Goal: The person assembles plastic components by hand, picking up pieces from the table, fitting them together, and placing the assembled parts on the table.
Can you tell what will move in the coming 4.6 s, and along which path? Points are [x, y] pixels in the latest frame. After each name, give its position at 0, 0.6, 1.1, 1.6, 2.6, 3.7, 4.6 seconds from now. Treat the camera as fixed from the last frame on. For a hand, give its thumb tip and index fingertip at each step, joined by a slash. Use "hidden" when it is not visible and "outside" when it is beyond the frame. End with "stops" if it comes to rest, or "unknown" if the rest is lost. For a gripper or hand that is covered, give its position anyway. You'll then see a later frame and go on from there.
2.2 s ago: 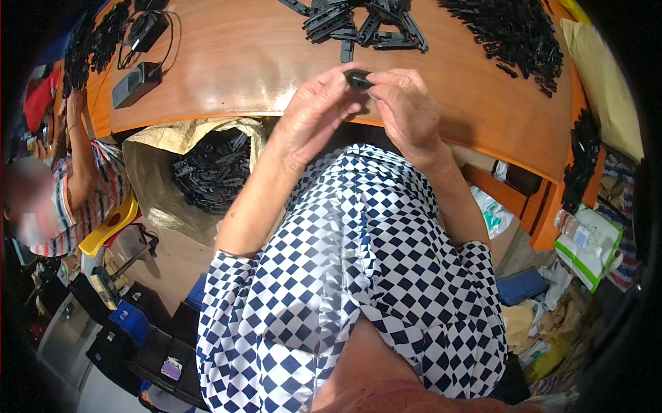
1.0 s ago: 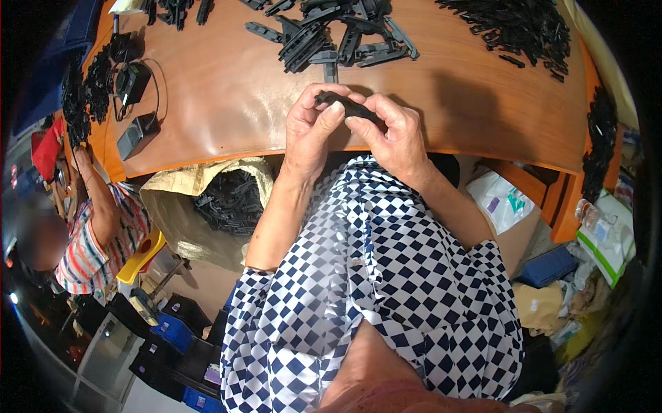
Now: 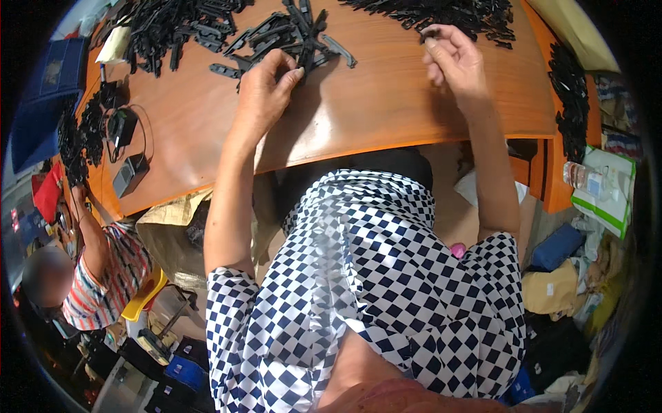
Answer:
black plastic housing: [293, 137] [277, 144] [270, 127] [276, 130] hidden hidden hidden
black plastic housing: [295, 62] [281, 100] [282, 110] [294, 112] [279, 141] hidden hidden
thin black plastic lever: [429, 36] [292, 100] [293, 114] [314, 118] hidden hidden hidden
thin black plastic lever: hidden hidden hidden hidden hidden [450, 27] [278, 85]
left hand: [297, 72]/[292, 72] [280, 106]/[280, 96] [288, 112]/[288, 105] [296, 111]/[294, 102] [262, 147]/[268, 131] [259, 91]/[255, 77] [268, 94]/[255, 80]
right hand: [427, 46]/[422, 36] [302, 102]/[287, 94] [301, 119]/[293, 109] [303, 123]/[303, 114] [281, 155]/[283, 140] [448, 40]/[447, 33] [283, 94]/[285, 80]

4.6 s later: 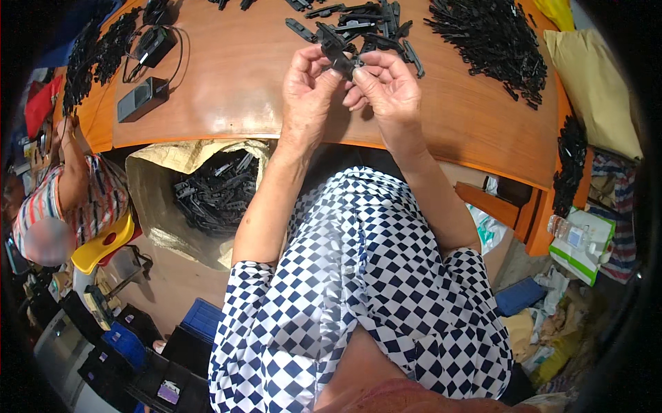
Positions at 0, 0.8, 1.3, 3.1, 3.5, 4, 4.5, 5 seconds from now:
black plastic housing: [334, 54] [358, 82] [397, 89] [342, 62] [350, 69] [346, 69] [337, 80] [197, 167]
thin black plastic lever: [355, 64] [372, 92] hidden hidden hidden hidden hidden hidden
black plastic housing: hidden hidden hidden [368, 51] [373, 55] [380, 73] [373, 87] [197, 167]
left hand: [341, 67]/[330, 50] [361, 78]/[363, 72] [399, 84]/[400, 77] [374, 60]/[376, 51] [385, 62]/[383, 50] [379, 67]/[379, 56] [366, 80]/[371, 70] [214, 162]/[211, 148]
right hand: [358, 73]/[361, 63] [368, 102]/[376, 86] [392, 104]/[393, 94] [390, 70]/[396, 66] [390, 77]/[395, 72] [378, 97]/[400, 77] [367, 98]/[382, 89] [407, 107]/[413, 93]

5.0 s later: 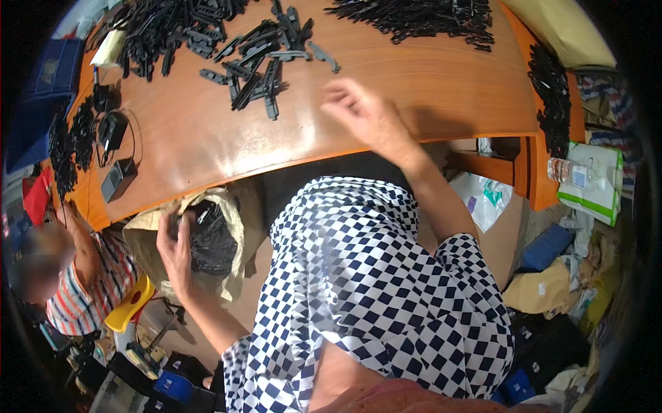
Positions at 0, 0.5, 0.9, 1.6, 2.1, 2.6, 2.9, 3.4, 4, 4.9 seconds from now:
black plastic housing: hidden hidden hidden [282, 81] [256, 88] [255, 91] [261, 97] [289, 98] [291, 73] [265, 91]
thin black plastic lever: hidden hidden [422, 44] [349, 39] [281, 83] [271, 94] hidden hidden hidden hidden
thin black plastic lever: hidden hidden hidden hidden [362, 45] [362, 45] [362, 45] [362, 45] [362, 45] [292, 67]
left hand: [185, 217]/[181, 206] [251, 112]/[253, 99] [274, 76]/[272, 68] [278, 84]/[279, 68] [267, 98]/[255, 77] [263, 99]/[255, 81] [268, 98]/[265, 91] [283, 97]/[282, 87] [294, 69]/[296, 60] [268, 68]/[270, 67]
right hand: [326, 110]/[331, 92] [429, 40]/[428, 30] [423, 45]/[427, 42] [349, 46]/[346, 24] [274, 91]/[273, 80] [274, 100]/[268, 93] [280, 107]/[281, 101] [290, 116]/[293, 98] [353, 88]/[353, 77] [297, 81]/[297, 66]

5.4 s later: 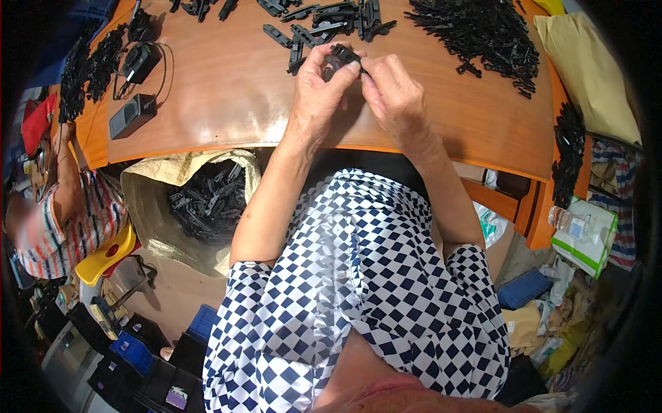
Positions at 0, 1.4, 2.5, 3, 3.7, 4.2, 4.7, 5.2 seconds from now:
black plastic housing: [329, 70] [350, 100] hidden hidden hidden hidden hidden hidden
black plastic housing: [344, 55] [366, 79] hidden hidden hidden hidden hidden hidden
black plastic housing: hidden hidden hidden hidden hidden [353, 64] [338, 99] [348, 72]
thin black plastic lever: hidden hidden hidden hidden [473, 65] [437, 81] [353, 101] [364, 78]
left hand: [357, 63]/[352, 52] [359, 74]/[357, 62] [240, 167]/[217, 152] [223, 181]/[218, 172] [339, 61]/[339, 50] [348, 45]/[358, 42] [348, 66]/[354, 81] [357, 69]/[355, 58]
right hand: [364, 77]/[365, 65] [365, 95]/[378, 85] [397, 120]/[396, 107] [438, 89]/[438, 81] [472, 70]/[473, 56] [435, 86]/[439, 78] [369, 110]/[365, 102] [366, 91]/[368, 80]

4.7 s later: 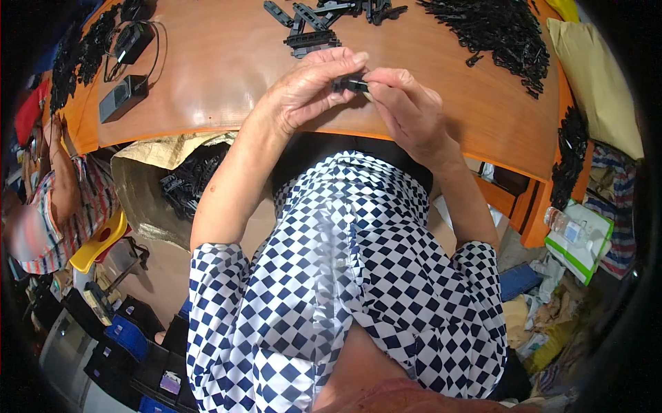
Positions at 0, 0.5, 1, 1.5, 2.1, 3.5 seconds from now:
black plastic housing: [343, 83] [356, 55] [348, 67] [342, 74] [274, 94] [299, 83]
thin black plastic lever: [360, 86] [372, 63] hidden hidden hidden hidden
left hand: [356, 49]/[362, 65] [366, 54]/[363, 41] [349, 62]/[351, 51] [335, 71]/[343, 56] [289, 88]/[291, 90] [337, 79]/[314, 55]
right hand: [376, 96]/[372, 88] [373, 76]/[376, 65] [353, 89]/[365, 72] [341, 93]/[349, 77] [424, 103]/[425, 96] [346, 72]/[337, 64]

